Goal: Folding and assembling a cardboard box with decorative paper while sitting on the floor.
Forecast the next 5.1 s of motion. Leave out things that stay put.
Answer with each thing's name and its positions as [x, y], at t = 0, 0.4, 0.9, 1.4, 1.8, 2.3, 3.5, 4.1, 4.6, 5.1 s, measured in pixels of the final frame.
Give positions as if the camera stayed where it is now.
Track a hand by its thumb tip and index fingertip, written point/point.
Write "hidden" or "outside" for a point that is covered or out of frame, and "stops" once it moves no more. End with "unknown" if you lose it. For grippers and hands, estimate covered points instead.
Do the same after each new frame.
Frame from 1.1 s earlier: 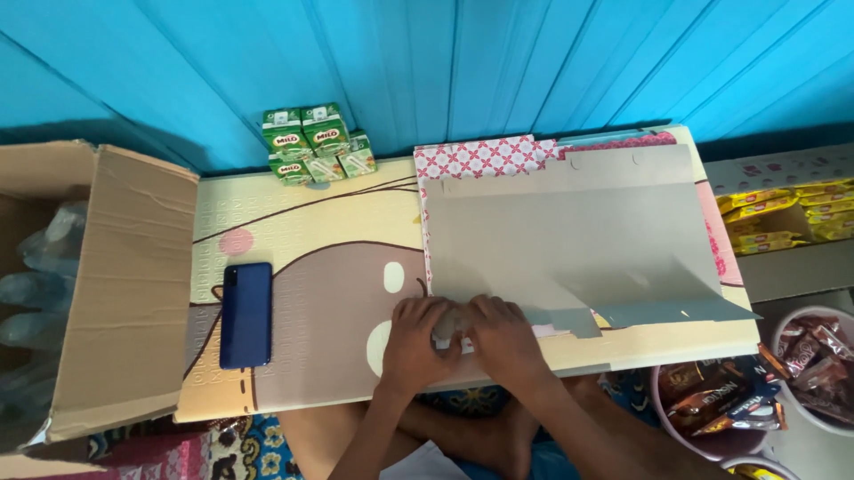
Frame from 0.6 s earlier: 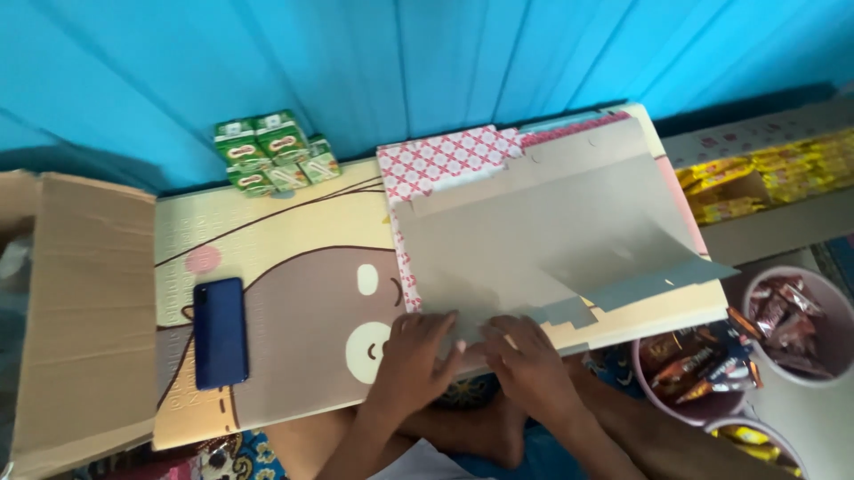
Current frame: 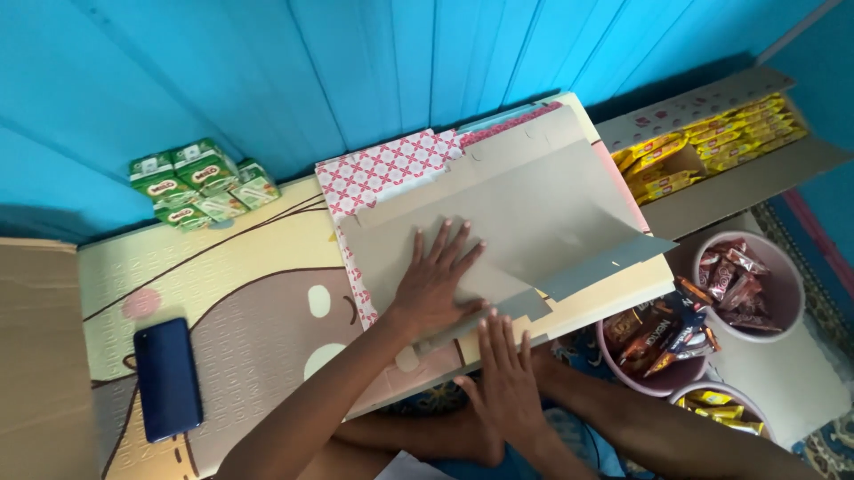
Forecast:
left hand: [483, 305]/[481, 241] [478, 304]/[479, 243] [467, 300]/[479, 249] [440, 317]/[448, 257] [450, 319]/[448, 255] [471, 331]/[452, 318] [474, 322]/[458, 318] [471, 319]/[458, 318] [468, 314]/[457, 313] [467, 309]/[455, 309]
right hand: [454, 375]/[484, 322] [447, 369]/[478, 314] [440, 358]/[472, 306] [439, 360]/[471, 307] [443, 374]/[478, 323] [467, 346]/[481, 301] [502, 308]/[501, 347] [500, 309]/[498, 340] stops

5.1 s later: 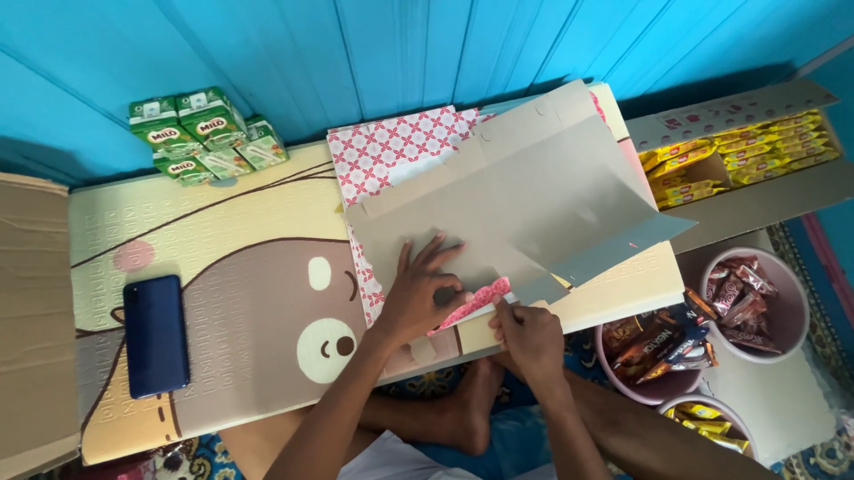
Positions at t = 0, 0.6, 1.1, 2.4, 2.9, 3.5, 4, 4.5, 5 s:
left hand: [472, 297]/[458, 295] [472, 295]/[458, 294] [471, 295]/[456, 295] [469, 295]/[452, 297] [464, 301]/[447, 303] [465, 301]/[447, 302] [466, 298]/[448, 300] [464, 307]/[442, 305] [465, 309]/[441, 307]
right hand: [499, 305]/[493, 328] [493, 308]/[490, 331] [490, 308]/[489, 331] [481, 313]/[483, 340] [477, 314]/[479, 344] [472, 317]/[478, 347] [468, 320]/[479, 347] [462, 325]/[471, 344] [455, 330]/[465, 354]

